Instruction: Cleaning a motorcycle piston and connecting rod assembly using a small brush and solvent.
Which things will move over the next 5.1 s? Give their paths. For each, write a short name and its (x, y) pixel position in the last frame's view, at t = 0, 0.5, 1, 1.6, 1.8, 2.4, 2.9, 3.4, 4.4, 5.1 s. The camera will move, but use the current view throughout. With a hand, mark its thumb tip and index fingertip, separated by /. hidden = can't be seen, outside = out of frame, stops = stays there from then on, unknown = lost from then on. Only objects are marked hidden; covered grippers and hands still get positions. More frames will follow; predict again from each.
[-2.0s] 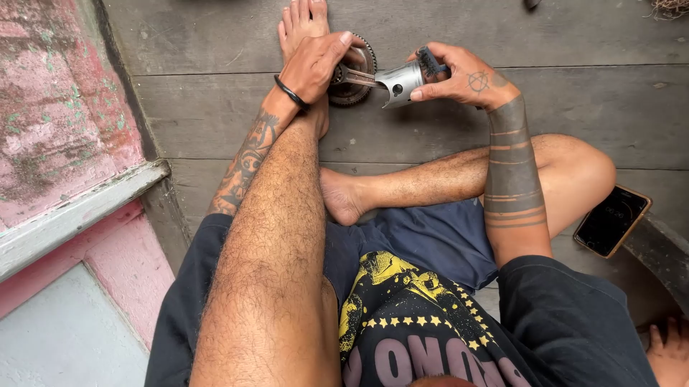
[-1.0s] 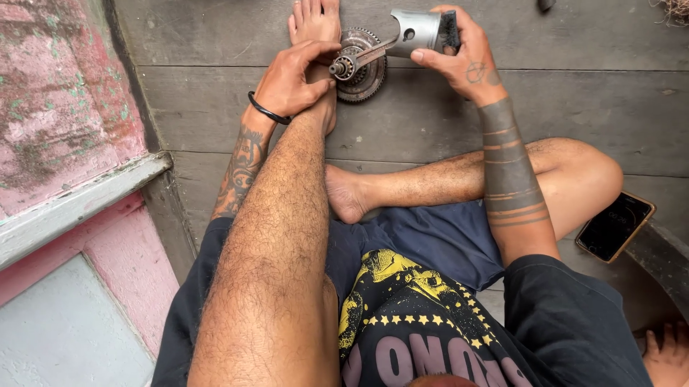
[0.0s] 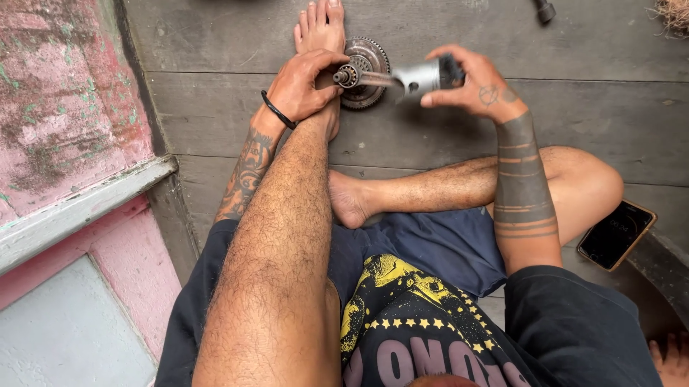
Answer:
piston, connecting rod and crankshaft assembly: (386, 81) (389, 80) (393, 67) (390, 62) (387, 63) (394, 62) (393, 59) (393, 58) (393, 59) (403, 62)
small dark brush: (451, 71) (454, 66) (457, 58) (452, 49) (473, 29) (453, 39) (455, 34) (450, 31) (447, 34) (459, 34)
left hand: (335, 91)/(345, 59) (337, 91)/(349, 59) (338, 90)/(349, 60) (339, 90)/(349, 58) (338, 90)/(347, 59) (343, 87)/(350, 60) (343, 85)/(349, 58) (341, 85)/(349, 58) (330, 74)/(355, 32) (404, 82)/(416, 25)
right hand: (426, 105)/(429, 58) (435, 104)/(429, 60) (426, 87)/(440, 36) (421, 78)/(436, 32) (488, 25)/(480, 12) (457, 43)/(460, 60) (464, 40)/(461, 63) (456, 37)/(458, 54) (450, 38)/(453, 40) (452, 41)/(455, 35)

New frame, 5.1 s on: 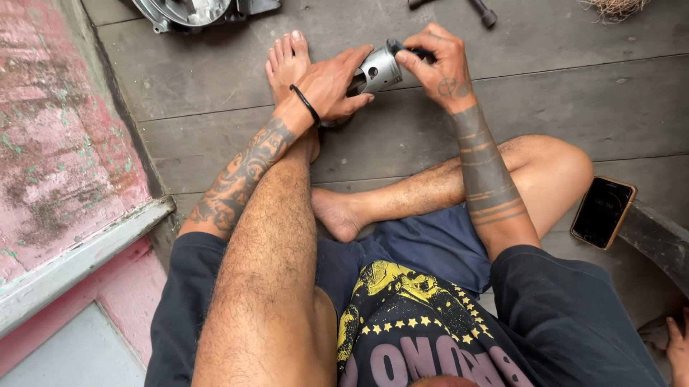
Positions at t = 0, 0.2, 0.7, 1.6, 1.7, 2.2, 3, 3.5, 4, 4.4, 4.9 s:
small dark brush: (405, 49) (408, 49) (403, 52) (415, 75) (410, 61) (403, 48) (406, 44) (402, 39) (397, 33) (395, 29) (397, 35)
right hand: (400, 56)/(401, 50) (401, 53)/(406, 50) (397, 57)/(403, 56) (405, 74)/(413, 87) (411, 68)/(417, 81) (409, 57)/(410, 69) (411, 55)/(407, 59) (408, 48)/(403, 54) (403, 43)/(402, 44) (401, 38)/(400, 39) (401, 43)/(401, 48)

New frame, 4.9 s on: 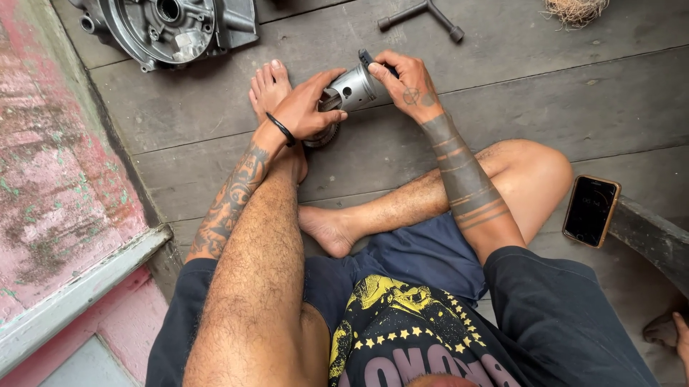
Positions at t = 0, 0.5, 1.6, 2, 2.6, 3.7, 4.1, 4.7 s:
small dark brush: (368, 60) (375, 74) (380, 78) (381, 78) (382, 60) (377, 69) (374, 69) (371, 66)
right hand: (373, 67)/(374, 72) (380, 80)/(381, 87) (385, 87)/(386, 96) (386, 86)/(387, 95) (385, 69)/(384, 74) (387, 67)/(388, 84) (382, 70)/(379, 74) (380, 68)/(375, 70)

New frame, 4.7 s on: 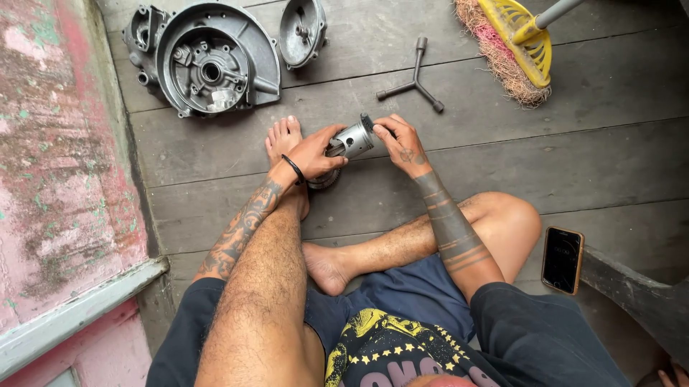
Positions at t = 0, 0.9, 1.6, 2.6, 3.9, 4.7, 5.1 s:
small round metal engine cover: (301, 32) (301, 32) (301, 32) (301, 32) (301, 32) (301, 32) (314, 51)
left hand: (345, 163)/(345, 128) (344, 163)/(344, 128) (343, 165)/(344, 130) (343, 165)/(344, 130) (343, 165)/(344, 128) (340, 115)/(330, 91) (315, 61)/(307, 51)

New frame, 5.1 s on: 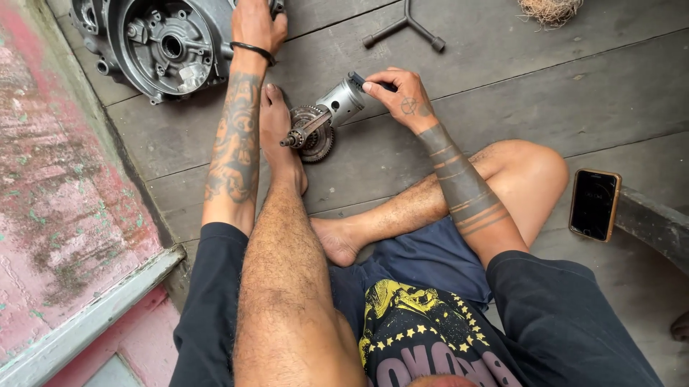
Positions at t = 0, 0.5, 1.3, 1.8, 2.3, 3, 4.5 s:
left hand: (279, 15)/(267, 3) (275, 85)/(280, 90) (277, 26)/outside (297, 21)/(313, 0) unknown

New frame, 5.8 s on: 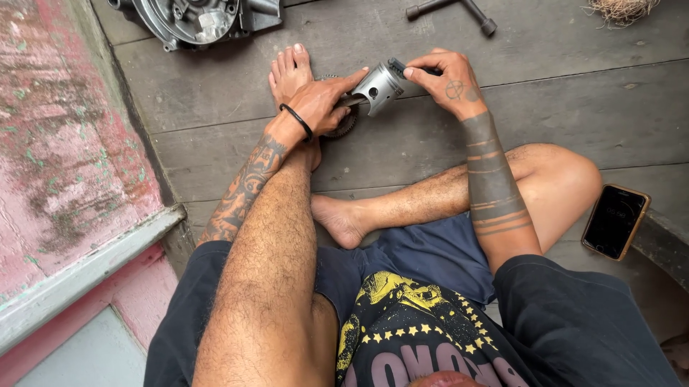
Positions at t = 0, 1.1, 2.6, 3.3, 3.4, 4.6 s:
small dark brush: (399, 69) (411, 81) (407, 73) (403, 69) stops
right hand: (407, 74)/(404, 68) (416, 94)/(414, 91) (413, 82)/(408, 82) (412, 75)/(411, 73) (409, 72)/(404, 73) (411, 73)/(408, 67)

